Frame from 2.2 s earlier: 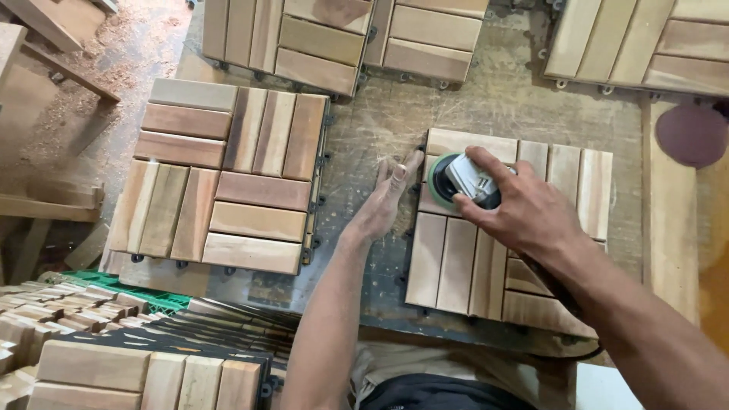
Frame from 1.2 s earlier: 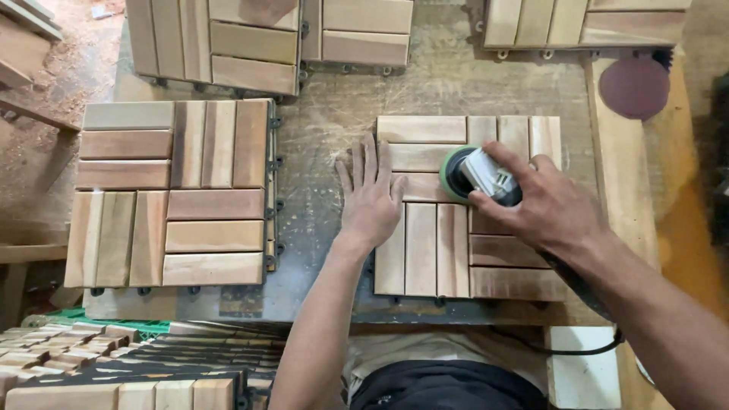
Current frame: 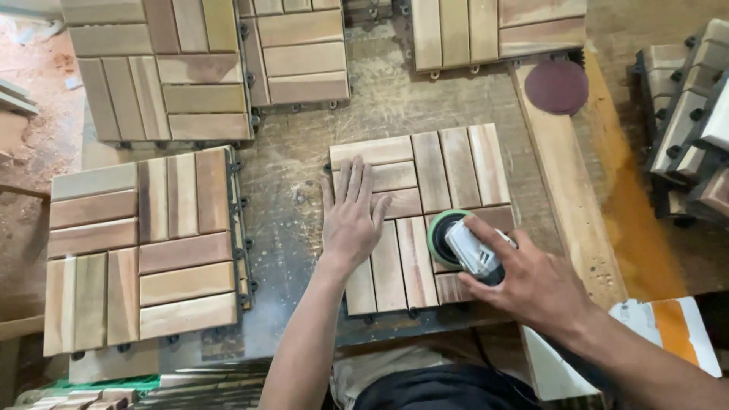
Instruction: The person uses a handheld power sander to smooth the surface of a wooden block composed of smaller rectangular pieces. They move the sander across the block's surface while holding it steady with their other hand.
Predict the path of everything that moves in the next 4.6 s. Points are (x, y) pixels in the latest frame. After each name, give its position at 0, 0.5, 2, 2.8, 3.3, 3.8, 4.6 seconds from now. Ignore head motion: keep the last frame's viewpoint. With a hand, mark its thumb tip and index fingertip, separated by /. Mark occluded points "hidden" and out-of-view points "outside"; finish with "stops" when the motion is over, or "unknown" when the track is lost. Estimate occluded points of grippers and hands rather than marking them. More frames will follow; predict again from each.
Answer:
power sander with green pad: (478, 256) (534, 154) (497, 164) (467, 124) (476, 197) (517, 161) (514, 137)
left hand: (388, 198)/(367, 161) (368, 188)/(350, 162) (414, 233)/(382, 196) (412, 231)/(380, 196) (402, 228)/(384, 198) stops
right hand: (462, 275)/(467, 211) (498, 155)/(543, 117) (468, 183)/(522, 162) (437, 143)/(491, 120) (454, 220)/(497, 186) (491, 189)/(538, 157) (488, 160)/(521, 114)

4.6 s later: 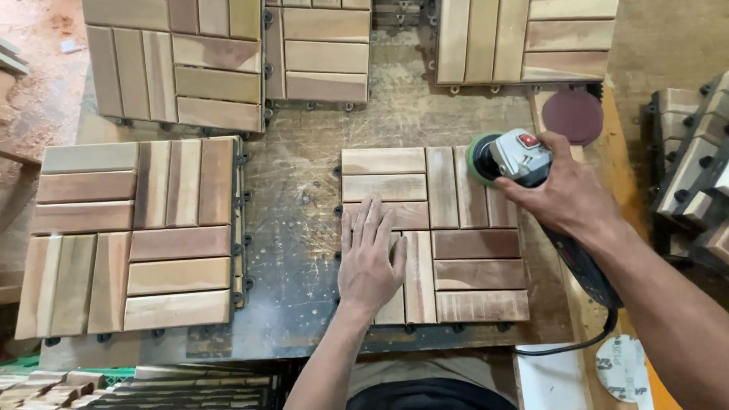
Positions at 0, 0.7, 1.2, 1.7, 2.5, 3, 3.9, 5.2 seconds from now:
power sander with green pad: (529, 163) (526, 202) (533, 234) (524, 254) (473, 286) (508, 224) (404, 161) (383, 236)
square wooden slat tile: (431, 230) (430, 228) (431, 227) (426, 219) (423, 212) (425, 219) (419, 226) (414, 230)
left hand: (405, 239)/(395, 209) (403, 239)/(394, 210) (404, 234)/(391, 200) (401, 193)/(388, 158) (399, 182)/(381, 147) (377, 213)/(357, 177) (368, 315)/(339, 281) (291, 318)/(283, 281)
right hand: (502, 182)/(537, 140) (501, 227)/(538, 183) (506, 255)/(543, 213) (502, 280)/(538, 232) (463, 316)/(485, 257) (479, 239)/(523, 201) (380, 183)/(412, 137) (365, 268)/(389, 212)

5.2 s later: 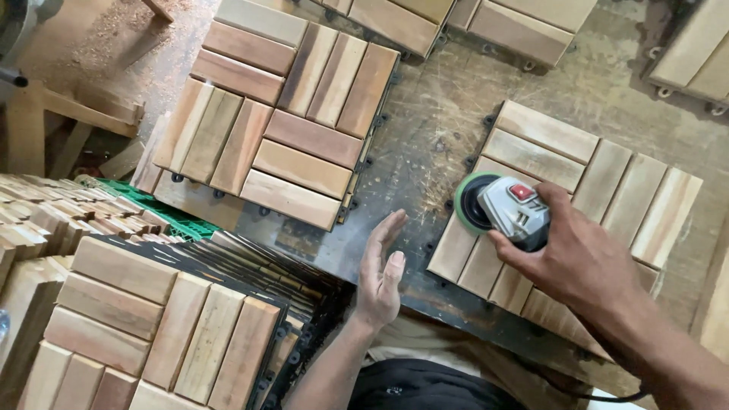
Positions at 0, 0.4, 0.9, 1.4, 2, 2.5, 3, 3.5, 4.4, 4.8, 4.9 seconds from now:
power sander with green pad: (521, 216) (491, 275) (506, 253) (534, 182) (604, 111) (696, 164) (624, 154) (567, 153) (617, 171) (668, 189) (660, 188)
left hand: (398, 254)/(398, 216) (397, 254)/(399, 218) (398, 251)/(403, 217) (397, 250)/(404, 215) (452, 249)/(439, 207) (506, 224)/(482, 169) (512, 232)/(482, 172) (509, 234)/(476, 174) stops
right hand: (490, 240)/(535, 195) (472, 303)/(506, 243) (481, 280)/(517, 229) (506, 206)/(553, 161) (566, 118)/(628, 104) (652, 160)/(725, 161) (584, 154)/(656, 147) (526, 159)/(590, 144) (578, 170)/(641, 165) (623, 184)/(700, 185) (618, 184)/(695, 183)

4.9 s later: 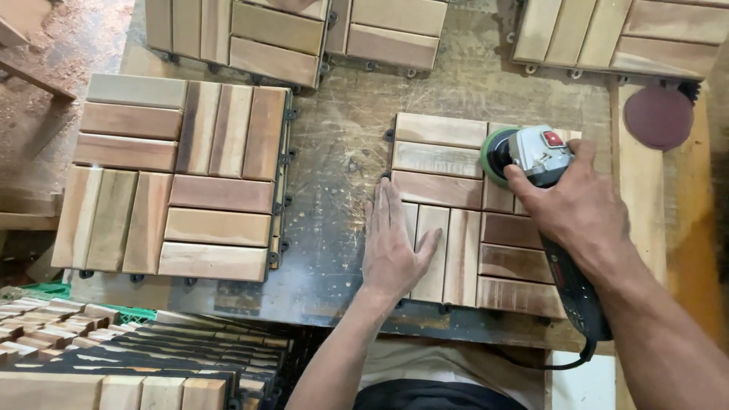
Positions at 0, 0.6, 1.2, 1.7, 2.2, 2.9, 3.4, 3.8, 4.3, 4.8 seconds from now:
power sander with green pad: (546, 159) (476, 157) (446, 153) (490, 162) (557, 168) (439, 167) (576, 185) (611, 156) (545, 116) (628, 160)
left hand: (440, 231)/(389, 184) (435, 229)/(386, 184) (431, 226)/(385, 183) (431, 228)/(383, 183) (432, 227)/(383, 181) (370, 187)/(357, 155) (450, 191)/(429, 144) (481, 176)/(460, 120) (461, 135)/(450, 106) (486, 116)/(482, 130)
right hand: (509, 165)/(573, 147) (443, 169)/(497, 141) (414, 167)/(467, 138) (457, 176)/(512, 148) (520, 174)/(581, 155) (412, 179)/(461, 154) (542, 187)/(602, 177) (575, 156)/(639, 153) (513, 122)/(577, 101) (590, 163)/(653, 158)

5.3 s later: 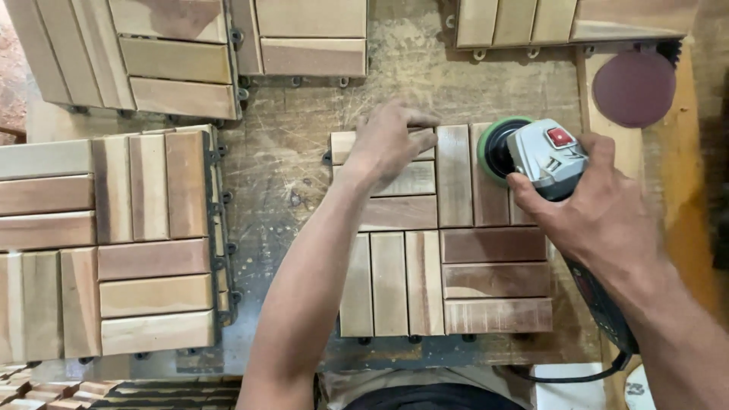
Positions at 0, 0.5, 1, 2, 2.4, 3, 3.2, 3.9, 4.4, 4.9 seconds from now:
power sander with green pad: (552, 162) (498, 114) (509, 185) (536, 122) (549, 185) (577, 244) (592, 210) (587, 131) (588, 109) (549, 115)
left hand: (439, 140)/(443, 127) (390, 131)/(398, 89) (406, 132)/(423, 101) (436, 134)/(434, 130) (444, 135)/(436, 131) (459, 134)/(452, 123) (456, 132)/(446, 130) (456, 132)/(445, 130) (446, 126)/(446, 118) (439, 121)/(442, 105)
right hand: (516, 178)/(585, 147) (464, 131)/(529, 99) (479, 208)/(538, 164) (499, 137)/(566, 104) (515, 203)/(579, 161) (545, 259)/(608, 221) (554, 225)/(624, 190) (545, 144)/(621, 125) (544, 119)/(626, 105) (508, 127)/(588, 105)

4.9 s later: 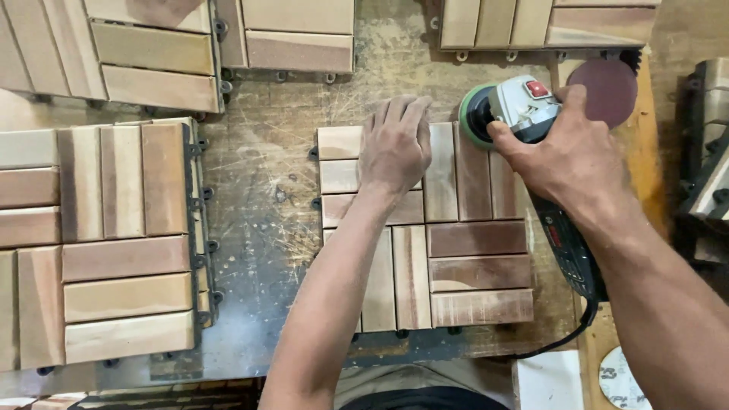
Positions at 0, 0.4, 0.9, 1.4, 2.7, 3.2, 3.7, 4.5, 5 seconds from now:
power sander with green pad: (532, 112) (490, 120) (493, 190) (492, 237) (527, 311) (534, 289) (567, 247) (534, 351) (617, 311)
left hand: (426, 117)/(429, 101) (399, 104)/(409, 87) (403, 104)/(412, 89) (407, 106)/(416, 90) (407, 195)/(393, 147) (384, 236)/(356, 189) (408, 179)/(391, 131) (401, 176)/(384, 127) (401, 177)/(384, 129)
right hand: (494, 122)/(567, 103) (455, 136)/(518, 101) (463, 208)/(518, 170) (462, 257)/(516, 216) (493, 333)/(552, 292) (496, 305)/(542, 261) (530, 264)/(549, 253) (497, 373)/(554, 324) (573, 330)/(635, 281)

